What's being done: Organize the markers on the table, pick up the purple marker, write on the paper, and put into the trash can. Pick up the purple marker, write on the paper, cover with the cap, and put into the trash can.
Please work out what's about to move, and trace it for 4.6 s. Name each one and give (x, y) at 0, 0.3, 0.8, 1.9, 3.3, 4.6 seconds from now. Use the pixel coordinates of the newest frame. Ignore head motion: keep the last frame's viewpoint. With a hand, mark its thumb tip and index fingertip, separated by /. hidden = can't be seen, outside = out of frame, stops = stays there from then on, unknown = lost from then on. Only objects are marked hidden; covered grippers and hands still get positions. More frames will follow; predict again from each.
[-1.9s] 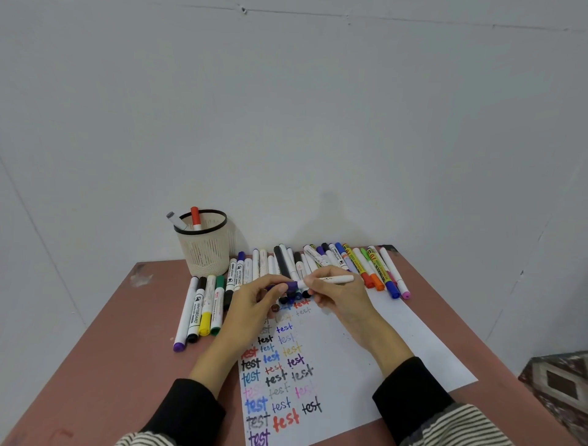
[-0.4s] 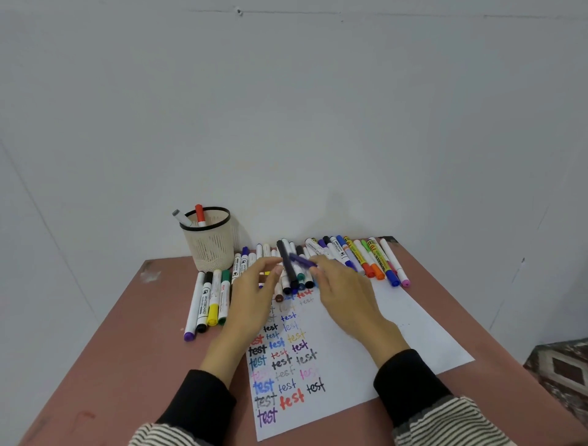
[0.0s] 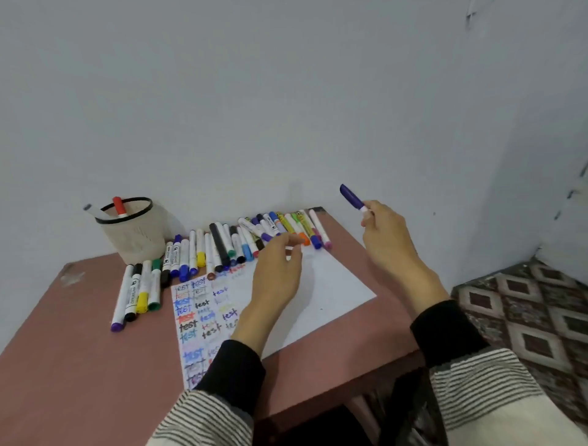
slim white marker with dark purple cap: (362, 208) (451, 257) (448, 374) hidden hidden hidden
white paper with test words: (257, 308) (257, 308) (257, 308) (275, 278) (273, 298) (275, 298)
left hand: (296, 242)/(304, 237) (382, 263)/(375, 257) (389, 265)/(376, 253) (286, 241)/(290, 233) (242, 251)/(235, 244) (230, 250)/(227, 242)
right hand: (370, 208)/(358, 207) (458, 262)/(446, 261) (449, 386)/(456, 389) (326, 265)/(330, 255) (323, 248)/(320, 233) (260, 239)/(266, 233)

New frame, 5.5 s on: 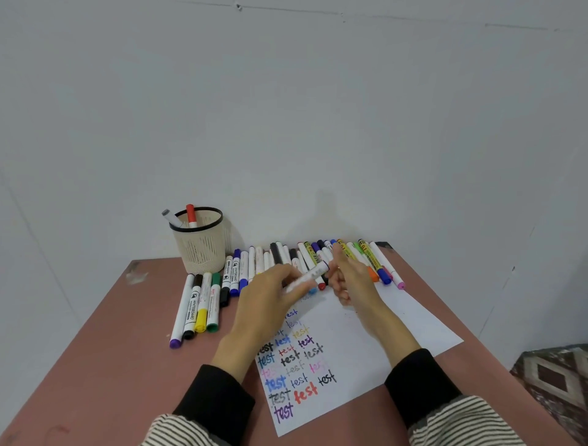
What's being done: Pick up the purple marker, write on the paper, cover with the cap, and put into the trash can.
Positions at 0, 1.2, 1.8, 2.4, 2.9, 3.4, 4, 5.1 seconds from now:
thick white marker with purple ends: (308, 277) (327, 287) (341, 274) (329, 285) (331, 283) (330, 284) (335, 280) (352, 269)
left hand: (315, 281)/(304, 283) (328, 293)/(304, 311) (254, 254)/(259, 264) (260, 260)/(268, 277) (261, 260)/(270, 275) (262, 260)/(270, 274) (263, 262)/(271, 277) (271, 262)/(285, 257)
right hand: (331, 243)/(328, 272) (331, 272)/(339, 285) (312, 262)/(311, 270) (304, 280)/(303, 301) (311, 277)/(312, 300) (309, 281)/(312, 300) (315, 279)/(314, 296) (325, 256)/(329, 266)

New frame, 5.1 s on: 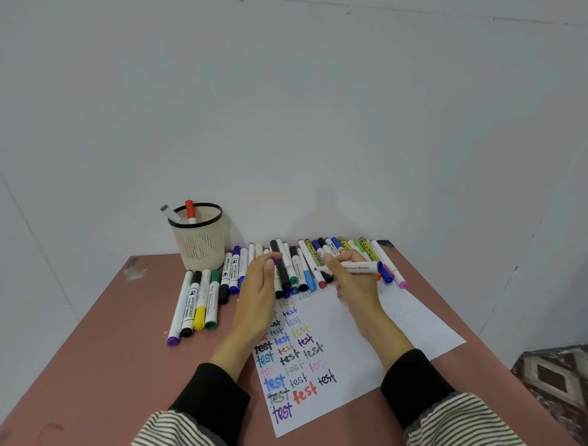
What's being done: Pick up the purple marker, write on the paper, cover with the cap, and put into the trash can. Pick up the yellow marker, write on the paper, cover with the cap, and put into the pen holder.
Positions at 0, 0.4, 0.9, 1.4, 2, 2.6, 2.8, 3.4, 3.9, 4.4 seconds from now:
thick white marker with purple ends: (353, 268) (333, 264) (328, 267) (329, 265) (504, 296) outside outside hidden hidden hidden
left hand: (271, 259)/(284, 254) (287, 269)/(290, 262) (297, 274)/(301, 276) (301, 268)/(304, 273) (412, 316)/(409, 303) (460, 337)/(439, 313) (462, 338)/(441, 316) (457, 331)/(448, 320) (310, 281)/(314, 275) (299, 278)/(298, 260)
right hand: (326, 254)/(329, 264) (324, 259)/(321, 263) (320, 261)/(315, 265) (324, 257)/(320, 265) (496, 283)/(487, 294) outside outside (538, 398)/(527, 384) (403, 269)/(403, 275) (375, 259)/(389, 252)

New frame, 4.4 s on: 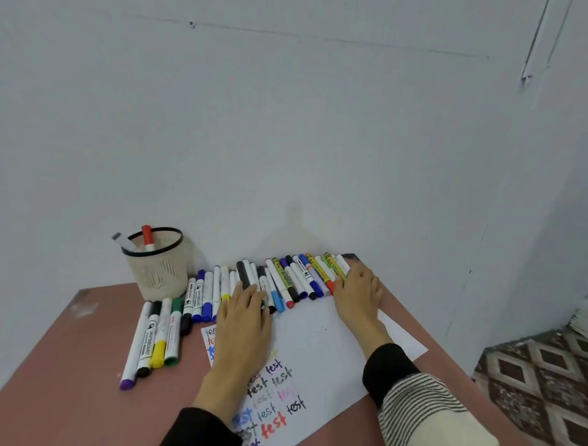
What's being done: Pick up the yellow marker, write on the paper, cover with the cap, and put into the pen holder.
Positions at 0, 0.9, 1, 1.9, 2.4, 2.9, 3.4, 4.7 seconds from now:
yellow marker with blue cap: (336, 268) (242, 268) (268, 285) (319, 309) (320, 310) (320, 310) (311, 287) (305, 299)
left hand: (266, 300)/(265, 281) (245, 268)/(252, 269) (274, 287)/(273, 286) (319, 318)/(302, 329) (324, 318)/(303, 343) (324, 318)/(303, 343) (297, 299)/(292, 312) (221, 296)/(221, 287)
right hand: (341, 274)/(355, 266) (294, 269)/(287, 272) (293, 265)/(290, 286) (339, 253)/(350, 285) (336, 252)/(350, 282) (338, 249)/(352, 283) (334, 241)/(315, 245) (276, 306)/(288, 315)

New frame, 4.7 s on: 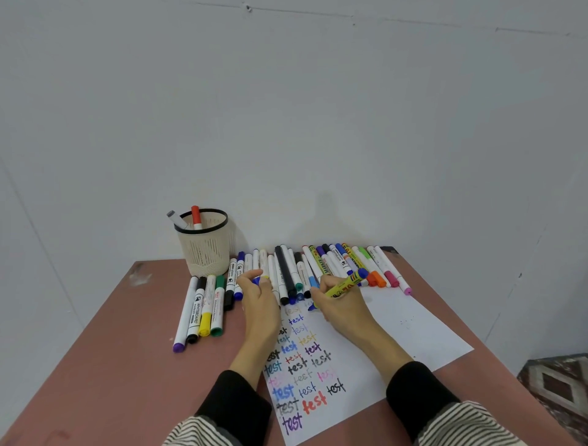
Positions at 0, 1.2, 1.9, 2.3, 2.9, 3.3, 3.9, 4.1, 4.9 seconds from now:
yellow marker with blue cap: (344, 286) (343, 285) (345, 283) (349, 281) (352, 271) (344, 271) (342, 270) (331, 265) (187, 203)
left hand: (263, 276)/(263, 268) (264, 276)/(266, 269) (263, 276)/(266, 268) (272, 274)/(268, 268) (291, 271)/(294, 261) (306, 281)/(307, 268) (301, 272)/(308, 284) (303, 260)/(308, 263) (186, 199)/(183, 191)
right hand: (314, 291)/(326, 301) (318, 292)/(330, 301) (324, 289)/(335, 296) (325, 283)/(337, 294) (335, 263)/(340, 269) (329, 264)/(335, 272) (325, 264)/(331, 274) (332, 254)/(326, 265) (307, 294)/(304, 270)

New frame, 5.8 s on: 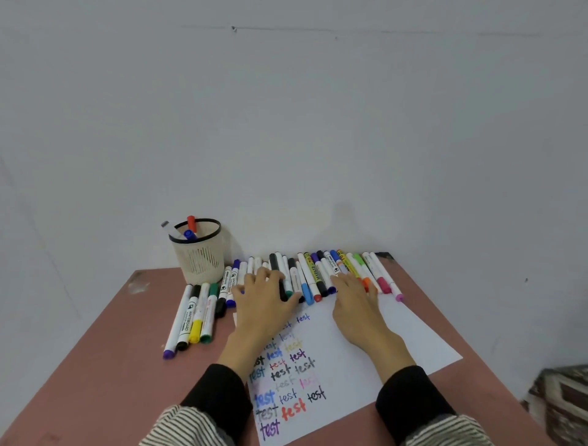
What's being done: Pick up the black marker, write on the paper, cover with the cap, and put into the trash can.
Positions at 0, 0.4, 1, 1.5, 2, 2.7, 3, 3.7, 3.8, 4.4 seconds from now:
white marker with green end: (284, 274) (266, 266) (316, 275) (327, 282) (352, 276) (328, 290) (323, 293) (325, 291) stops
left hand: (299, 287)/(281, 271) (265, 262)/(266, 259) (284, 274)/(296, 274) (316, 297)/(304, 292) (278, 273)/(279, 260) (252, 272)/(251, 269) (254, 273)/(252, 271) (256, 274)/(256, 273) stops
right hand: (341, 294)/(333, 268) (340, 293)/(331, 271) (342, 253)/(334, 266) (344, 262)/(339, 272) (372, 249)/(331, 266) (294, 295)/(309, 312) (298, 302)/(309, 314) (304, 302)/(316, 312) (305, 302)/(318, 310) (309, 299)/(321, 308)

